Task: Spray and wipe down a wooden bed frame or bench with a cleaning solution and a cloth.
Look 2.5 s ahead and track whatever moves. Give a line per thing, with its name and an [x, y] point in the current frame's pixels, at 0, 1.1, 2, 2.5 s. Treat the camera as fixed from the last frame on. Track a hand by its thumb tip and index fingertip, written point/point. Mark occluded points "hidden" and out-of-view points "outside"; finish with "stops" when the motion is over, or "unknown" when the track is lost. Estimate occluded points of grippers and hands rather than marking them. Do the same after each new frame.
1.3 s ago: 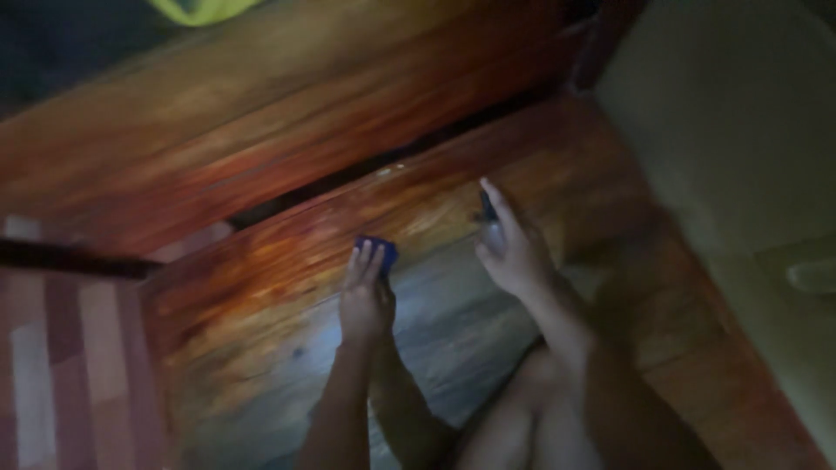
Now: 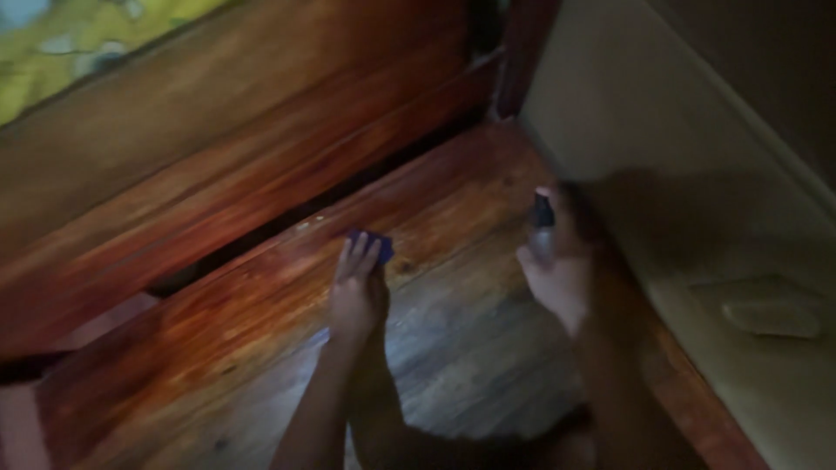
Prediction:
small blue cloth: [372, 248] [501, 203] [427, 241] [519, 204]
small clear spray bottle with black nozzle: [542, 232] [580, 228] [553, 230] [576, 229]
left hand: [376, 265]/[378, 241] [485, 236]/[508, 201] [417, 266]/[430, 237] [502, 229]/[529, 201]
right hand: [523, 248]/[545, 193] [558, 238]/[586, 186] [535, 248]/[555, 193] [555, 246]/[583, 190]

